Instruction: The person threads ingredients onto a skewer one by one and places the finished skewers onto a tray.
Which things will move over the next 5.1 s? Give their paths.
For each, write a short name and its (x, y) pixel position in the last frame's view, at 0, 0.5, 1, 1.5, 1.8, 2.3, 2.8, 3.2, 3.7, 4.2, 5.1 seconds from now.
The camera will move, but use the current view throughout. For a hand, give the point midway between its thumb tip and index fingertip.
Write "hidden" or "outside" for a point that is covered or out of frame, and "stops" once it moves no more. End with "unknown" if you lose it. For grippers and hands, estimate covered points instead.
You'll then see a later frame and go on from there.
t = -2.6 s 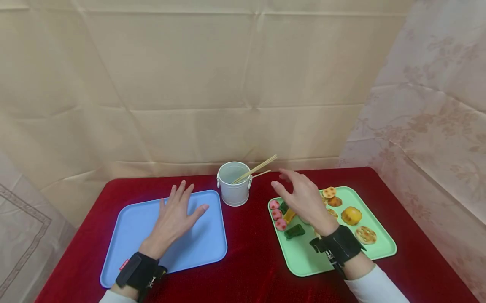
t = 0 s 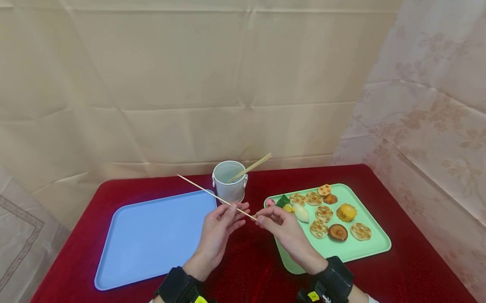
wooden skewer: (219, 199) (217, 203) (216, 205) (215, 207) (215, 210) (219, 216) (225, 222) (229, 224) (230, 225) (231, 226) (238, 222)
pink toy meatball: (270, 203) (270, 203) (269, 203) (269, 202) (271, 199) (276, 195) (275, 192) (274, 191) (272, 192) (266, 197) (250, 207)
left hand: (240, 204) (228, 213) (221, 217) (220, 217) (219, 218) (221, 221) (226, 226) (228, 230) (229, 231) (231, 231) (241, 225)
right hand: (259, 215) (273, 199) (269, 201) (269, 201) (271, 196) (273, 194) (276, 188) (277, 187) (275, 188) (268, 193) (251, 202)

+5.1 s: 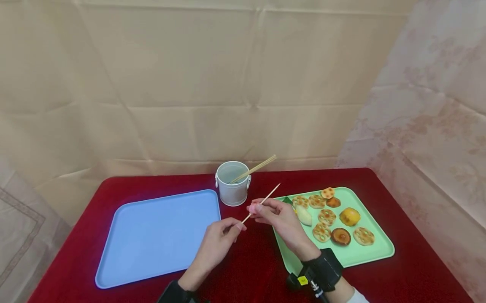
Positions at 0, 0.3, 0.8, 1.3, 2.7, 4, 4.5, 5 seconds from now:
pink toy meatball: (254, 209) (252, 212) (247, 217) (245, 221) (238, 215) stops
pink toy meatball: hidden hidden hidden hidden (275, 215) (276, 206) (275, 195) (277, 188)
right hand: (255, 203) (252, 209) (248, 213) (245, 217) (273, 214) (272, 202) (273, 191) (279, 183)

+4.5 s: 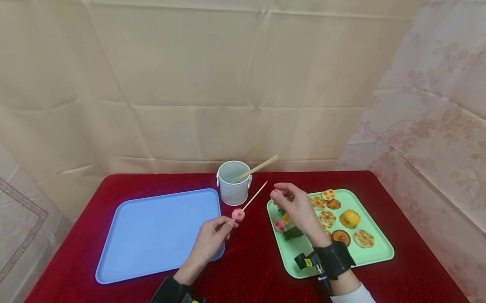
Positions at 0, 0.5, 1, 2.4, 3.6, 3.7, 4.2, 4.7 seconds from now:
pink toy meatball: (276, 195) (277, 189) (277, 186) (261, 199) (251, 207) (251, 209) (251, 208) (242, 208)
right hand: (273, 191) (280, 183) (281, 182) (262, 195) (253, 204) (252, 204) (263, 198) (270, 208)

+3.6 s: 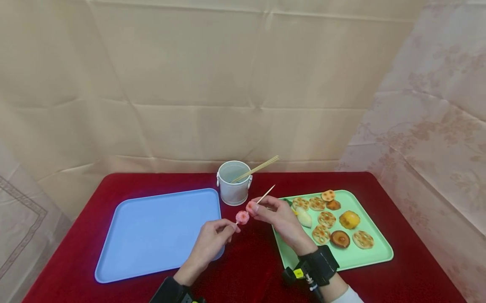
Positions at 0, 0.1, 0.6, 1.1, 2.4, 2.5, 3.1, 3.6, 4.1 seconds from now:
pink toy meatball: (242, 217) (241, 219) (241, 218) (233, 217) (231, 217) (231, 217) (232, 217) (235, 219) (236, 221)
pink toy meatball: (251, 207) (251, 209) (251, 208) (242, 208) (240, 208) (240, 208) (242, 207) (245, 209) (246, 211)
pink toy meatball: (279, 226) (279, 226) (279, 226) (279, 226) (279, 226) (279, 225) (281, 218) (280, 203) (281, 192)
right hand: (253, 204) (252, 204) (263, 198) (270, 208) (277, 226) (276, 225) (279, 219) (276, 201) (281, 189)

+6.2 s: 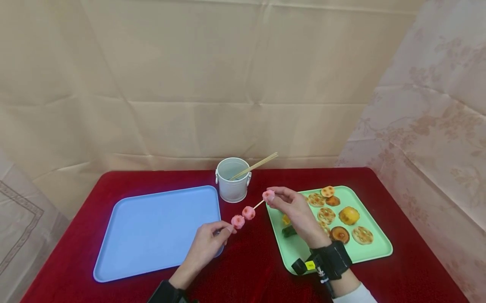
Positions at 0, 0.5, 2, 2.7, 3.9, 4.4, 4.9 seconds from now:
wooden skewer: (234, 226) (234, 225) (233, 233) (209, 226) (124, 240) (124, 240) (131, 201)
pink toy meatball: (238, 221) (237, 220) (236, 229) (211, 220) (126, 229) (127, 230) hidden
pink toy meatball: (248, 213) (248, 212) (245, 218) (216, 208) (128, 218) (128, 219) hidden
pink toy meatball: (268, 196) (260, 203) (253, 208) (222, 196) (130, 207) stops
left hand: (234, 229) (234, 228) (232, 240) (208, 234) (126, 244) (124, 240) (171, 199)
right hand: (269, 193) (262, 199) (253, 204) (262, 197) (264, 196) stops

